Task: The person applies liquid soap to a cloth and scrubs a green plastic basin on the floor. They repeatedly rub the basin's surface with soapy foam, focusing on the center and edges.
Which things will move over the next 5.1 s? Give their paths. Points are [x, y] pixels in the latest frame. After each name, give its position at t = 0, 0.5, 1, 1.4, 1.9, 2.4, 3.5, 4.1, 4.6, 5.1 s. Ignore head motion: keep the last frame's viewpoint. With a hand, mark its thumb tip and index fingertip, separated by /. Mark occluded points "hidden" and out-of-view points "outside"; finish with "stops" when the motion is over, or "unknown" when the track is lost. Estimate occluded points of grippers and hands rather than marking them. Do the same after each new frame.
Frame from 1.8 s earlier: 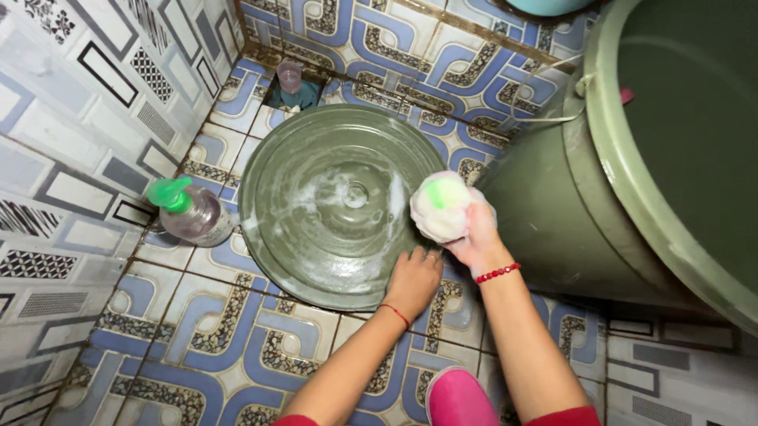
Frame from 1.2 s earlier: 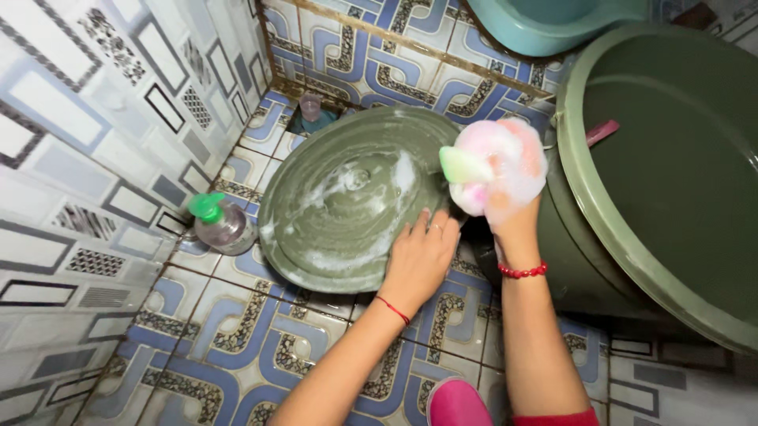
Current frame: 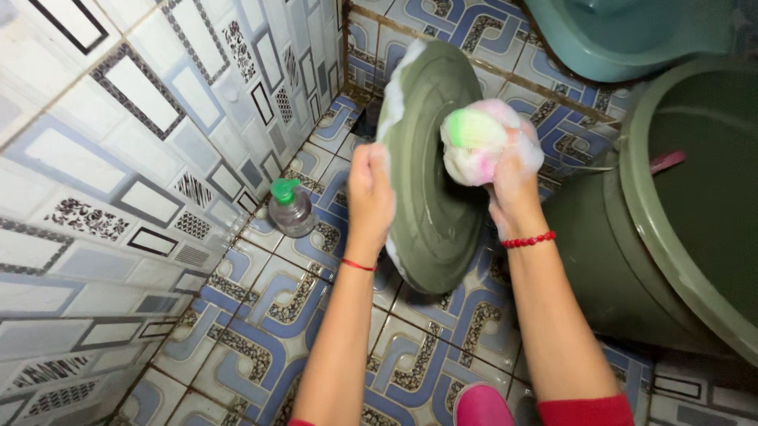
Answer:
round green plastic lid: [436, 168] [413, 206] [414, 215] [412, 222] [409, 215] stops
foamy multicolored scrubbing cloth: [483, 143] [448, 182] [395, 207] [370, 225] [374, 213] [325, 179] [374, 177] [357, 188] [344, 228] [342, 184]
left hand: [377, 151]/[386, 158] [328, 200]/[343, 192] [338, 214]/[333, 217] [327, 240]/[315, 232] [301, 230]/[301, 232] [256, 148]/[279, 166] [268, 208]/[270, 216] [341, 249]/[324, 234] [344, 254]/[333, 244] [348, 253]/[341, 228]
right hand: [506, 127]/[496, 114] [464, 164]/[447, 156] [398, 187]/[395, 183] [354, 246]/[359, 207] [367, 222]/[374, 189] [331, 165]/[322, 164] [369, 168]/[372, 158] [346, 199]/[349, 171] [342, 246]/[334, 223] [333, 198]/[326, 178]

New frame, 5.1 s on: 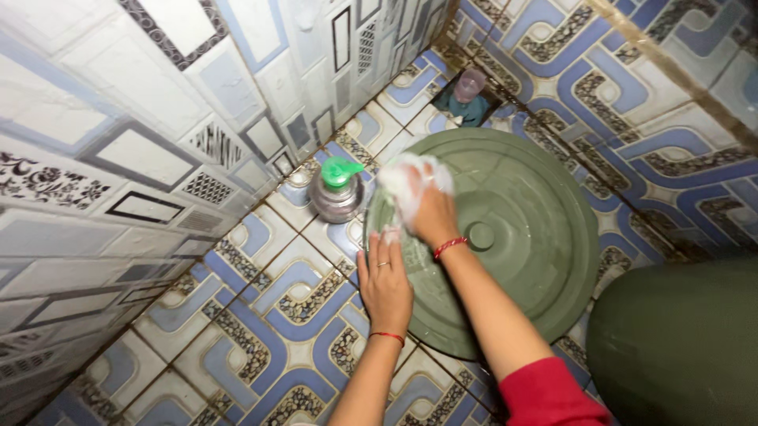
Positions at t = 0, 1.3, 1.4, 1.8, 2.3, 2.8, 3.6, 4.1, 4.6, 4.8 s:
foamy multicolored scrubbing cloth: [411, 185] [409, 184] [404, 195] [406, 206] [456, 150] [527, 152] [417, 186] [427, 195] [512, 175] [543, 193]
left hand: [393, 267]/[395, 237] [411, 251]/[392, 237] [413, 255]/[390, 239] [416, 257]/[389, 240] [412, 252]/[395, 222] [409, 251]/[392, 224] [401, 242]/[391, 223] [406, 238]/[389, 217] [425, 237]/[387, 213] [424, 237]/[388, 214]
right hand: [395, 199]/[395, 172] [401, 206]/[405, 173] [395, 217]/[396, 187] [389, 223]/[382, 209] [441, 143]/[445, 138] [506, 135]/[521, 137] [398, 200]/[406, 170] [410, 207]/[420, 174] [493, 176]/[512, 151] [522, 189]/[545, 171]

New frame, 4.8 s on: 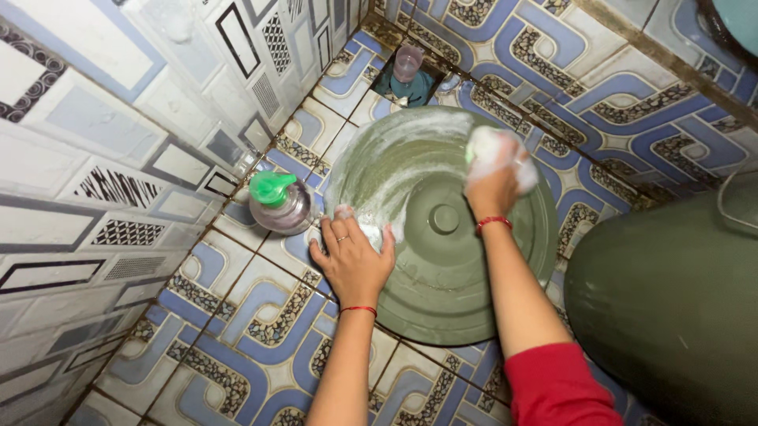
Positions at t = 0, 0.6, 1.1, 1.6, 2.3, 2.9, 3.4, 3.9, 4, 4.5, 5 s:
foamy multicolored scrubbing cloth: [499, 157] [463, 148] [379, 203] [402, 166] [517, 160] [437, 124] [356, 182] [363, 160] [370, 152] [450, 120] [513, 154]
left hand: [385, 226]/[344, 209] [386, 227]/[351, 205] [363, 236]/[349, 222] [374, 227]/[342, 211] [383, 224]/[348, 210] [387, 225]/[353, 204] [387, 233]/[350, 215] [383, 230]/[352, 205] [383, 227]/[350, 199] stops
right hand: [477, 157]/[497, 134] [445, 152]/[454, 126] [355, 220]/[351, 203] [382, 178]/[388, 148] [495, 161]/[517, 139] [425, 132]/[431, 106] [344, 198]/[337, 169] [343, 170]/[349, 143] [349, 161]/[357, 134] [430, 118]/[446, 100] [491, 153]/[517, 134]

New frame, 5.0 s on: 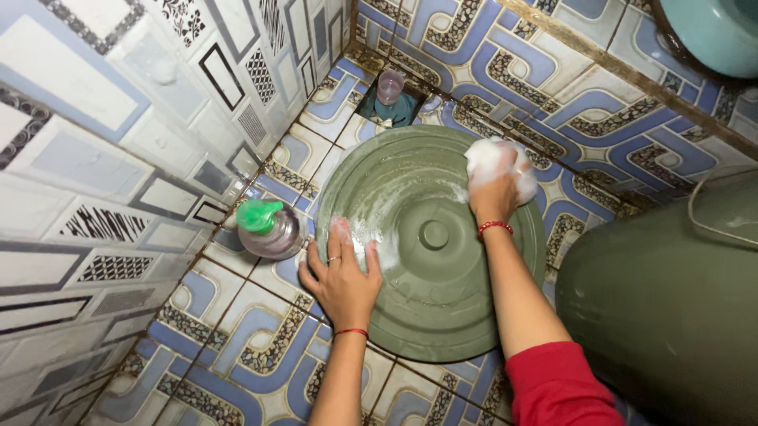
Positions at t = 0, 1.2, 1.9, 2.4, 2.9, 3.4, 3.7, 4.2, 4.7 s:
foamy multicolored scrubbing cloth: [499, 167] [385, 251] [373, 282] [365, 210] [359, 228] [375, 301] [418, 329] [386, 321] [357, 267]
left hand: [369, 245]/[341, 222] [344, 245]/[341, 227] [321, 260]/[337, 245] [321, 253]/[324, 254] [321, 255]/[325, 249] [319, 258]/[328, 237] [320, 256]/[328, 240] [318, 257]/[327, 236] [319, 259]/[332, 241]
right hand: [477, 167]/[501, 147] [383, 277]/[375, 254] [365, 302]/[356, 288] [348, 227]/[351, 198] [344, 245]/[345, 228] [367, 322]/[364, 308] [411, 352]/[400, 337] [381, 347]/[366, 324] [339, 296]/[333, 260]

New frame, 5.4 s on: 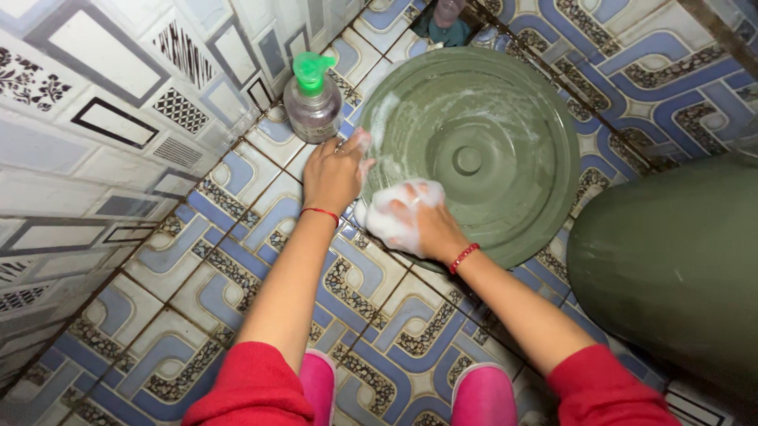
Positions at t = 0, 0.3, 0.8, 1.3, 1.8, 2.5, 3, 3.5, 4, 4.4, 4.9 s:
foamy multicolored scrubbing cloth: [402, 213] [431, 229] [430, 213] [429, 134] [480, 117] [452, 149] [460, 188] [516, 177] [509, 171] [507, 152] [491, 126]
left hand: [366, 163]/[365, 142] [369, 166]/[363, 139] [377, 171]/[369, 141] [391, 169]/[383, 151] [415, 157]/[383, 145] [415, 158]/[386, 146] [412, 157]/[381, 145] [439, 171]/[383, 140] [437, 171]/[395, 132] [439, 171]/[409, 128] [440, 171]/[412, 128]
right hand: [390, 240]/[384, 208] [417, 254]/[415, 224] [413, 235]/[420, 198] [404, 145]/[419, 115] [454, 118]/[483, 99] [427, 159]/[448, 137] [441, 203]/[459, 168] [498, 184]/[504, 168] [498, 180]/[495, 158] [492, 157]/[486, 136] [475, 133]/[471, 114]

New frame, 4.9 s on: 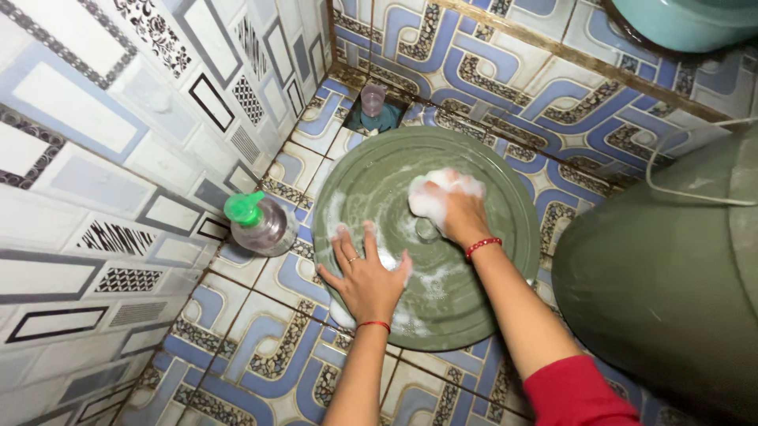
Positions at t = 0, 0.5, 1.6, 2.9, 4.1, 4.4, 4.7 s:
foamy multicolored scrubbing cloth: [442, 196] [423, 195] [453, 254] [500, 216] [464, 286] [453, 291] [449, 286]
left hand: [404, 255]/[366, 223] [398, 254]/[394, 227] [399, 250]/[397, 226] [409, 256]/[405, 228] [432, 251]/[409, 219] [431, 251]/[411, 220] [411, 260]/[404, 231]
right hand: [429, 206]/[420, 190] [409, 209]/[401, 192] [426, 262]/[446, 240] [475, 218]/[497, 197] [442, 298]/[454, 267] [430, 306]/[442, 273] [425, 301]/[444, 264]

